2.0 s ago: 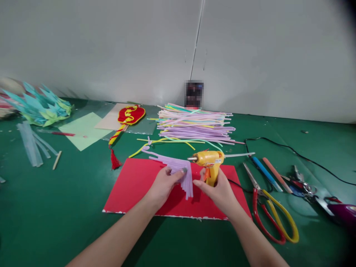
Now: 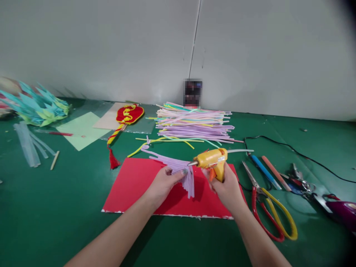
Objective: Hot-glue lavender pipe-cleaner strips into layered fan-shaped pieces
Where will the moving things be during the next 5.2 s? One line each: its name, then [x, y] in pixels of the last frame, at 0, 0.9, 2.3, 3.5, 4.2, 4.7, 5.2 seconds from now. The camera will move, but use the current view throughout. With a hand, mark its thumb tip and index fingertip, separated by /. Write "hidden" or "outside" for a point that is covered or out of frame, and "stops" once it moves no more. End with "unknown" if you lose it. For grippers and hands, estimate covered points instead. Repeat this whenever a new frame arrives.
lavender pipe-cleaner fan piece: [182, 168] [176, 163] [176, 163] [174, 161] [173, 160] [171, 159] [169, 158]
left hand: [187, 171]/[185, 168] [178, 164]/[175, 161] [178, 164]/[176, 162] [176, 163]/[174, 161] [175, 161]/[173, 159] stops
right hand: [203, 172]/[208, 167] [210, 171]/[219, 170] [212, 171]/[217, 170] [212, 172]/[217, 170] [212, 172]/[218, 171] stops

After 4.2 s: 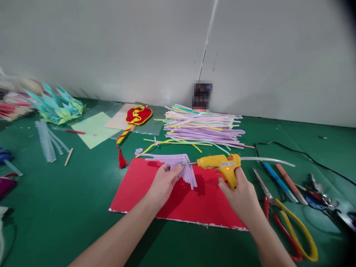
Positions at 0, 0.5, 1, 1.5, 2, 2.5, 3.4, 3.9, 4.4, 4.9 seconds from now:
yellow hot glue gun: [222, 163] [222, 163] [221, 163] [233, 156] [207, 159] stops
lavender pipe-cleaner fan piece: [181, 163] [179, 162] [178, 161] [179, 161] [190, 172] [194, 177] stops
left hand: [183, 164]/[181, 162] [182, 163]/[180, 161] [181, 162]/[180, 160] [181, 163]/[180, 159] [195, 175]/[192, 171] [198, 180]/[198, 176] stops
right hand: [221, 178]/[227, 177] [220, 178]/[227, 178] [220, 179]/[228, 179] [220, 168]/[234, 172] [221, 167]/[219, 165] [208, 179]/[205, 178] stops

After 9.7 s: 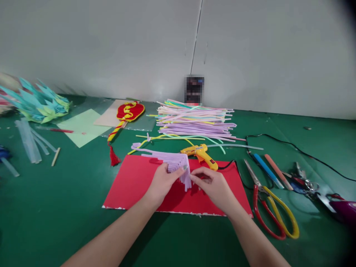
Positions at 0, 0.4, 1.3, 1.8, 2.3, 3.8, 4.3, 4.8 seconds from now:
yellow hot glue gun: [199, 152] [199, 152] [199, 152] [199, 152] [199, 152] [239, 142] [229, 144] [236, 145]
lavender pipe-cleaner fan piece: [180, 162] [180, 164] [182, 165] [193, 188] [195, 207] [190, 164] [193, 170] [190, 165]
left hand: [185, 166]/[182, 165] [189, 171]/[187, 170] [185, 166]/[184, 169] [196, 183]/[199, 186] [192, 178]/[193, 199] [176, 157]/[179, 155] [180, 163]/[185, 159] [176, 162]/[180, 152]
right hand: [191, 176]/[190, 177] [196, 173]/[194, 174] [199, 170]/[195, 173] [199, 174]/[197, 177] [201, 173]/[201, 179] [245, 151]/[247, 149] [232, 135]/[231, 136] [221, 130]/[220, 129]

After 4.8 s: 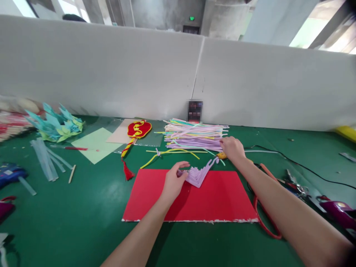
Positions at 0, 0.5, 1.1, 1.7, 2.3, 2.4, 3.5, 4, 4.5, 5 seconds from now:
single lavender pipe cleaner: hidden hidden [214, 116] [186, 169] [201, 175] [201, 175] [199, 179] [201, 186] [201, 180] [202, 193]
left hand: [186, 173]/[189, 164] [179, 167]/[183, 164] [183, 169]/[186, 165] [189, 169]/[192, 168] [197, 178]/[198, 176] [196, 178]/[197, 177] [196, 178]/[196, 179] [201, 184]/[200, 188] [184, 165]/[186, 169] [188, 172]/[187, 182]
right hand: [221, 143]/[220, 143] [221, 143]/[220, 144] [244, 131]/[240, 129] [222, 168]/[218, 160] [207, 176]/[204, 181] [206, 176]/[203, 181] [205, 177]/[203, 179] [202, 185]/[205, 188] [208, 173]/[205, 177] [208, 178]/[209, 177]

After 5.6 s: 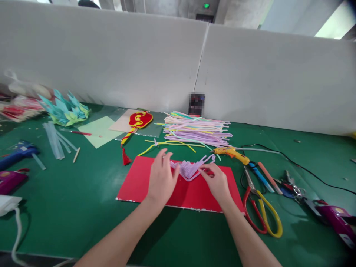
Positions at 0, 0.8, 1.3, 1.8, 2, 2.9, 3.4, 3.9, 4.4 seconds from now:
left hand: [178, 166]/[174, 156] [196, 196]/[191, 176] [195, 196]/[189, 176] [195, 197]/[190, 176] [195, 197]/[191, 176] [189, 183]/[192, 184] [184, 184]/[189, 184] [187, 183]/[190, 185] [189, 182]/[191, 183]
right hand: [201, 169]/[199, 169] [201, 173]/[197, 173] [202, 172]/[199, 174] [204, 173]/[201, 175] [202, 175]/[200, 175] [197, 181]/[195, 183] [194, 181]/[191, 181] [194, 181]/[190, 181] [197, 181]/[194, 182]

